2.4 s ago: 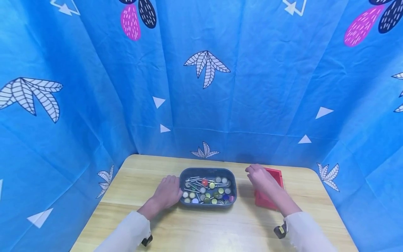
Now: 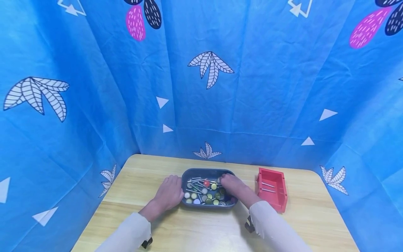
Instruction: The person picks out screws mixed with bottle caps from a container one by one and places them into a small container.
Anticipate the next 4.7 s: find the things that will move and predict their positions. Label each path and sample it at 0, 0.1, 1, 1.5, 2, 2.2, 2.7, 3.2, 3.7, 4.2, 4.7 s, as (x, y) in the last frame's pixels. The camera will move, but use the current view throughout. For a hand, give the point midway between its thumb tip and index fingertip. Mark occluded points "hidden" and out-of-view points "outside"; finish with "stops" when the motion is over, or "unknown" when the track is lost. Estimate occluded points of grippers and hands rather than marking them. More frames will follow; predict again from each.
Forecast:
silver screw: (218, 184) (218, 184) (217, 184) (219, 183) (220, 182) (223, 181) (231, 181) (240, 181) (248, 181) (257, 181) (265, 183)

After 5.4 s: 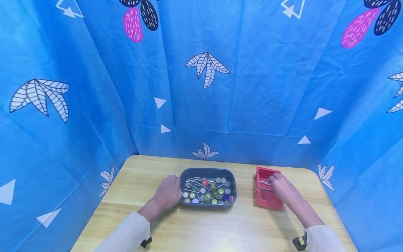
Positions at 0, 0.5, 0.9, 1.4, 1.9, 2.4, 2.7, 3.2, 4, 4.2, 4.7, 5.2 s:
silver screw: (266, 183) (266, 184) (266, 188) (266, 190) hidden hidden hidden (266, 192) stops
right hand: (270, 184) (267, 187) (266, 192) (266, 195) (266, 189) (254, 179) (240, 175) (225, 181) (224, 191) (224, 191) (223, 190) (218, 186)

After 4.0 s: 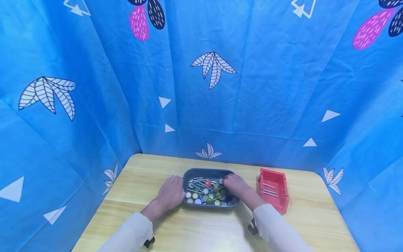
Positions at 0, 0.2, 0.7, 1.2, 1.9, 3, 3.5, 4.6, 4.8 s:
silver screw: (222, 186) (222, 186) (222, 186) (221, 185) (225, 183) (242, 182) (254, 182) (272, 182) (272, 183)
right hand: (227, 192) (227, 192) (226, 191) (222, 187) (223, 183) (240, 184) (252, 184) (271, 185) (271, 185)

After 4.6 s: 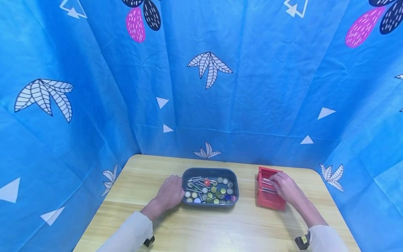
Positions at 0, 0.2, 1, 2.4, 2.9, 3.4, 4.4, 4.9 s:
silver screw: (269, 180) (270, 181) (268, 183) (268, 188) stops
right hand: (269, 183) (269, 183) (268, 183) (269, 180) (257, 169) (237, 167) (213, 179) (210, 181)

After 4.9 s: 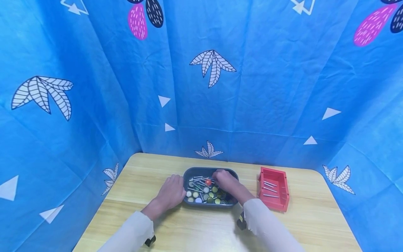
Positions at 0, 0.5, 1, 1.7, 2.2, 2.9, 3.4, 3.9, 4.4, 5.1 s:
silver screw: (212, 181) (213, 180) (213, 180) (212, 181) (214, 181) (221, 180) (232, 179) (243, 179) (254, 179) (271, 179)
right hand: (212, 181) (212, 182) (213, 182) (213, 184) (213, 182) (222, 182) (233, 181) (245, 180) (257, 181) (273, 181)

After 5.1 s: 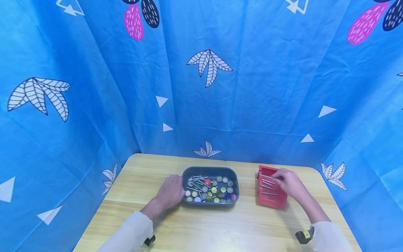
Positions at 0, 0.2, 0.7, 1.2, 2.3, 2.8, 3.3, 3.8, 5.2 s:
right hand: (271, 179) (274, 181) (273, 183) (270, 184) (267, 188) (269, 177) (245, 169) (224, 179) (216, 194)

